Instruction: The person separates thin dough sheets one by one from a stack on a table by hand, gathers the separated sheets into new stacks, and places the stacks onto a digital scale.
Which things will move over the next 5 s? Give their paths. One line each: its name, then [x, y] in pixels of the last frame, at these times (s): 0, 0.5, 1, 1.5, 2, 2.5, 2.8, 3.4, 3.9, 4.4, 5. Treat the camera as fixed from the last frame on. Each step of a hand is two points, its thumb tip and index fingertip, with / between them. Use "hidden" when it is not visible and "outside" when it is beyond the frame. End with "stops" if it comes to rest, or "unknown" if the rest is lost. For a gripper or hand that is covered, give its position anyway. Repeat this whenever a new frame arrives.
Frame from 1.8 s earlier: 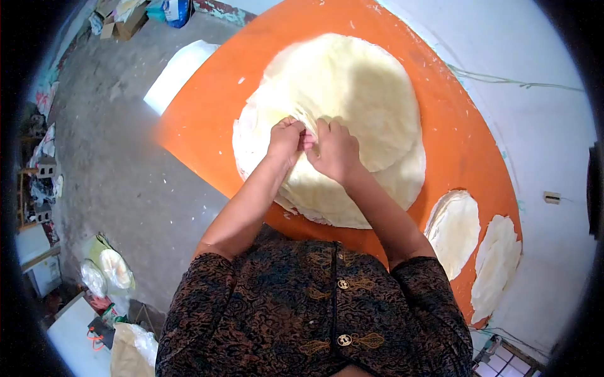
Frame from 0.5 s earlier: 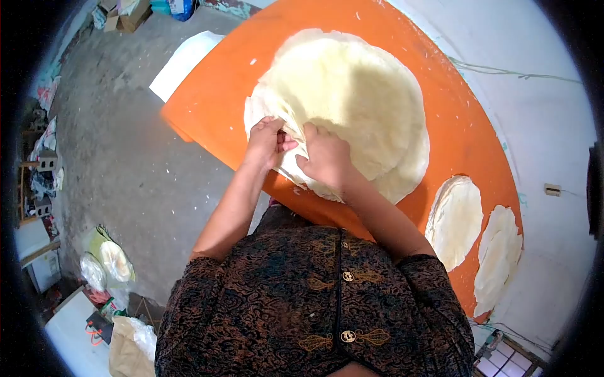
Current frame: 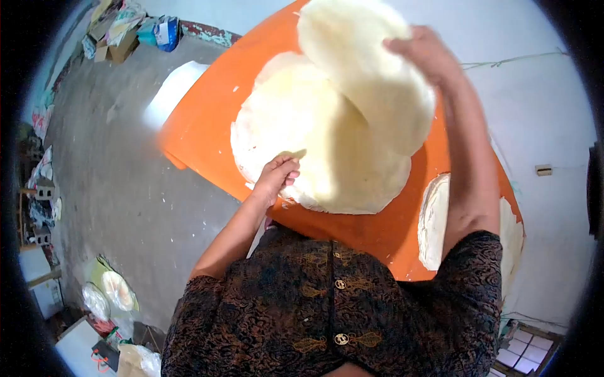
stack of round dough sheets: [370, 68] [351, 134] [352, 155] [356, 154] [397, 231] [413, 345] [405, 345] [424, 365] [431, 368] [441, 370] [430, 359]
left hand: [297, 160]/[297, 161] [271, 127]/[299, 127] [301, 138]/[303, 144] [319, 131]/[320, 134] [382, 192]/[381, 188] [447, 326]/[440, 324] [435, 330]/[430, 327] [451, 356]/[446, 357] [454, 362]/[449, 360] [458, 365]/[454, 363] [444, 352]/[442, 348]
right hand: [387, 42]/[386, 40] [417, 161]/[409, 157] [394, 186]/[397, 179] [400, 180]/[395, 174] [457, 262]/[454, 255] outside/[418, 376] [405, 376]/[404, 373] outside outside outside [421, 375]/[420, 373]

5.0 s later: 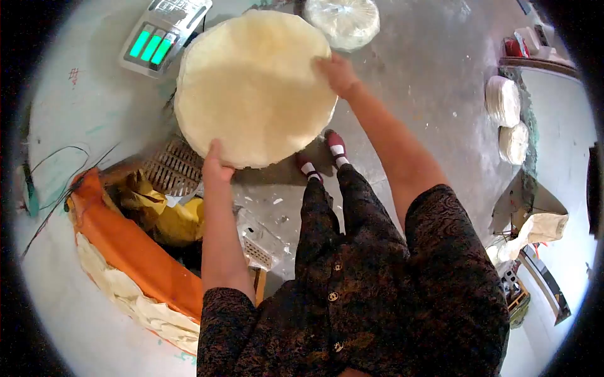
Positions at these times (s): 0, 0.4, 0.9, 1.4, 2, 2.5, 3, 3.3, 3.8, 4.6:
left hand: [216, 139]/[218, 138] [224, 145]/[228, 143] [221, 149]/[224, 146] [219, 149]/[224, 150] [208, 138]/[213, 139] [189, 159]/[212, 153] [183, 143]/[206, 133] [182, 165]/[206, 161] [193, 145]/[211, 133] [209, 134]/[214, 137]
right hand: [313, 58]/[313, 60] [317, 61]/[320, 65] [318, 61]/[320, 67] [322, 63]/[328, 59] [324, 60]/[337, 52] [367, 75]/[366, 82] [356, 65]/[353, 73] [383, 76]/[380, 85] [347, 79]/[341, 82] [332, 81]/[332, 84]

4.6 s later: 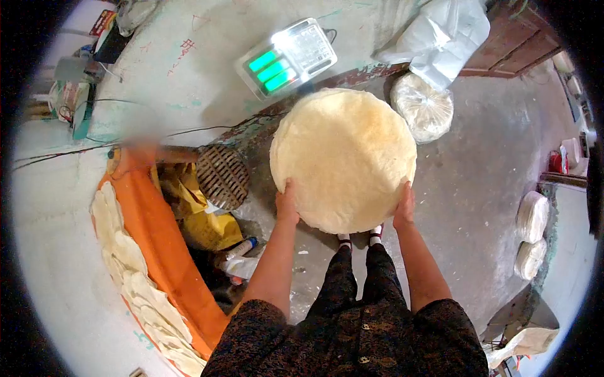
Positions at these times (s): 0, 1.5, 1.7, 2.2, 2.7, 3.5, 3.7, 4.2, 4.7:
left hand: [291, 179]/[289, 180] [306, 254]/[312, 261] [299, 260]/[305, 267] [285, 266]/[292, 273] [288, 268]/[287, 265] unknown
right hand: [409, 181]/[405, 180] [394, 257]/[394, 257] [405, 262]/[406, 262] [407, 269]/[409, 268] [401, 252]/[404, 250] [440, 224]/[441, 221] [442, 216]/[442, 214] [402, 282]/[409, 274] [359, 335]/[358, 326]

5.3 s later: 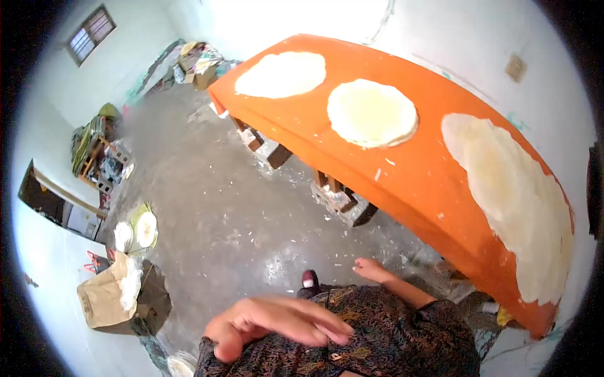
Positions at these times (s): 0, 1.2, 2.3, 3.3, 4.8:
left hand: [205, 346]/[323, 338] [197, 90]/[215, 93] [251, 81]/[254, 83] [259, 72]/[259, 74] [247, 80]/[250, 81]
right hand: [353, 269]/[357, 263] [286, 94]/[284, 85] [288, 82]/[288, 80] [267, 76]/[268, 73] [259, 90]/[261, 82]

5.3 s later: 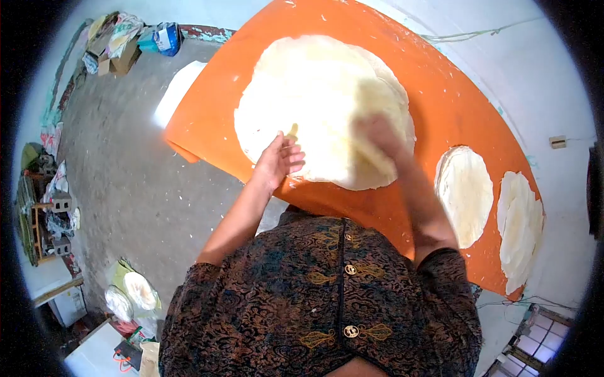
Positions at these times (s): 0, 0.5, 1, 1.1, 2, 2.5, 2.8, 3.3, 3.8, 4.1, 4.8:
pile of thin pale dough sheets: [323, 108] [316, 74] [317, 82] [318, 82] [365, 82] [350, 121] [352, 116] [393, 55] [347, 88] [340, 95] [328, 75]
left hand: [279, 131]/[294, 142] [264, 121]/[266, 120] [269, 109]/[267, 109] [273, 109]/[271, 109] [305, 150]/[303, 149] [311, 150]/[309, 147] [313, 145]/[317, 140] [303, 127]/[302, 126] [304, 119]/[301, 121] [300, 122]/[302, 122] [246, 152]/[243, 153]
right hand: [357, 126]/[363, 128] [319, 109]/[314, 107] [317, 113]/[313, 109] [315, 118]/[313, 111] [371, 123]/[366, 116] [349, 168]/[348, 155] [345, 173]/[351, 158] [393, 84]/[389, 81] [351, 118]/[348, 116] [333, 134]/[336, 119] [333, 106]/[330, 102]

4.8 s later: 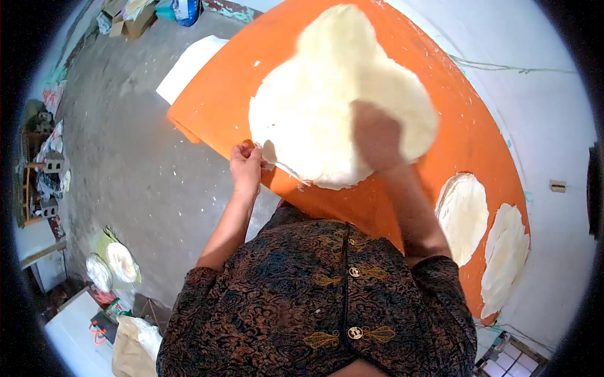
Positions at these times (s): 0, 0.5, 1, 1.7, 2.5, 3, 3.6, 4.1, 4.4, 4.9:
pile of thin pale dough sheets: [363, 85] [322, 112] [380, 53] [345, 102] [339, 130] [346, 134] stops
left hand: [258, 146]/[253, 146] [265, 133]/[268, 133] [283, 141]/[279, 143] [280, 119]/[276, 118] [291, 158]/[295, 151] [296, 151]/[300, 145] [290, 146]/[299, 141] [296, 147]/[301, 142] stops
right hand: [362, 118]/[359, 113] [296, 161]/[301, 150] [409, 54]/[410, 53] [335, 140]/[332, 136] [314, 190]/[326, 164] [320, 166]/[322, 156] [317, 169]/[317, 154] [316, 168]/[320, 156] [328, 158]/[324, 149] [320, 164]/[323, 149]

